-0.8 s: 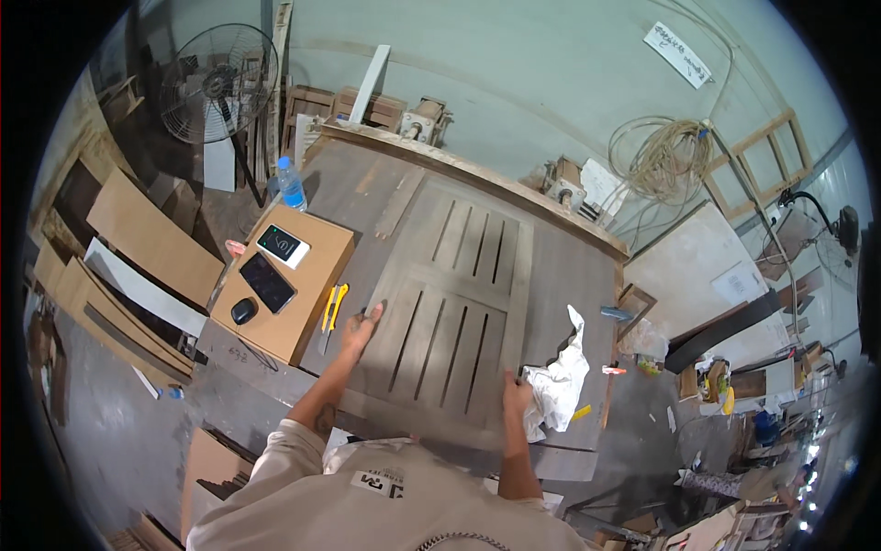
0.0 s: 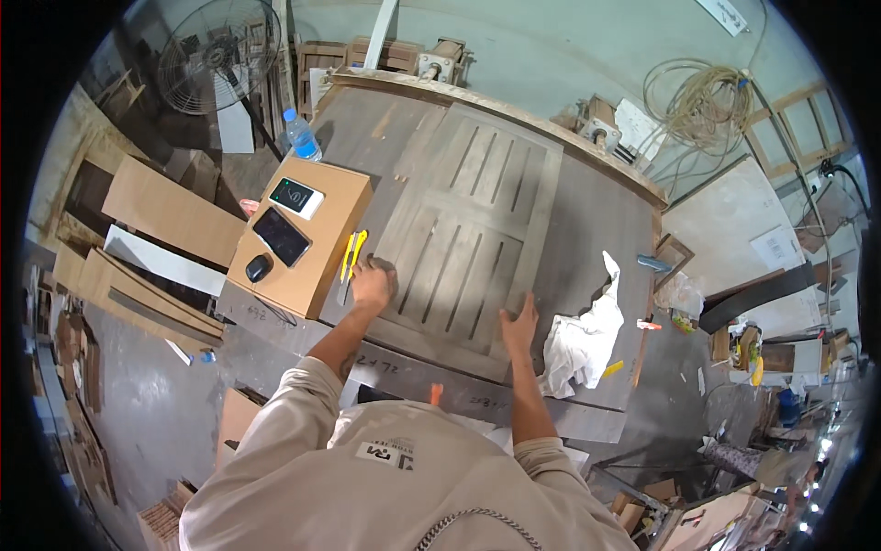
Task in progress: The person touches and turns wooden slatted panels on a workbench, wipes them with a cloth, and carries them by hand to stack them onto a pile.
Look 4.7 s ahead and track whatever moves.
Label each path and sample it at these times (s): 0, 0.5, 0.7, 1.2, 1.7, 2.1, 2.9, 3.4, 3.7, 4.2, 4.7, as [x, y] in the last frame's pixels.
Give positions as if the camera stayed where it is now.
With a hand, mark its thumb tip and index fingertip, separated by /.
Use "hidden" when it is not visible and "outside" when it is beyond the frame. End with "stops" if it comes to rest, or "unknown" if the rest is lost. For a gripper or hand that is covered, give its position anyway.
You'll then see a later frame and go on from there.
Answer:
left hand: [392, 276]/[369, 260] [402, 286]/[389, 273] [401, 285]/[387, 278] [403, 270]/[391, 266] [438, 179]/[414, 159] [436, 170]/[412, 152] stops
right hand: [504, 314]/[530, 295] [516, 322]/[539, 305] [514, 319]/[537, 303] [511, 316]/[535, 310] [521, 249]/[549, 241] [522, 244]/[545, 236] [532, 226]/[553, 219] unknown

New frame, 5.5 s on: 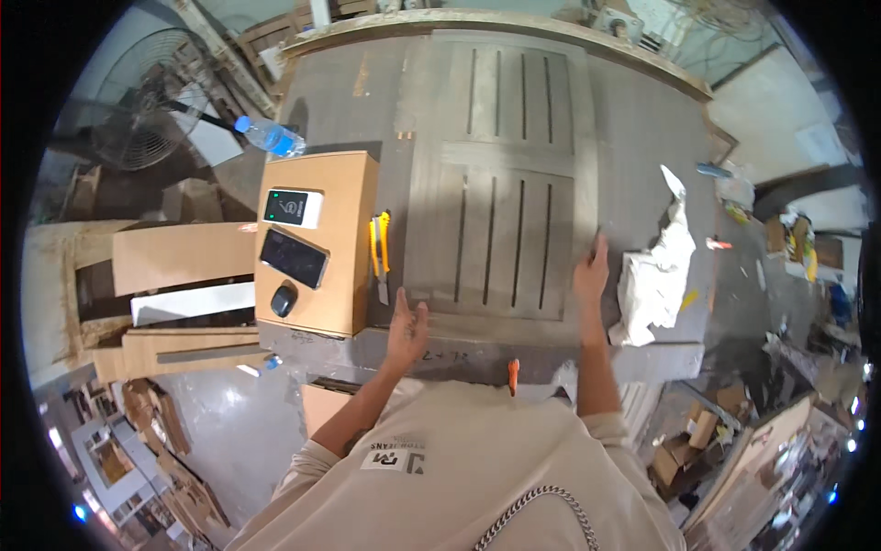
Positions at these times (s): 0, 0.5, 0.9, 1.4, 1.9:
gray wooden slatted panel: [502, 165] [511, 168] [503, 174] [481, 301] [505, 464]
left hand: [425, 307]/[403, 290] [414, 281]/[410, 281] [387, 283]/[375, 300] [424, 459]/[378, 456] [507, 501]/[461, 479]
right hand: [589, 254]/[602, 235] [603, 320]/[610, 307] [597, 332]/[605, 319] [482, 387]/[486, 374] [558, 453]/[561, 421]

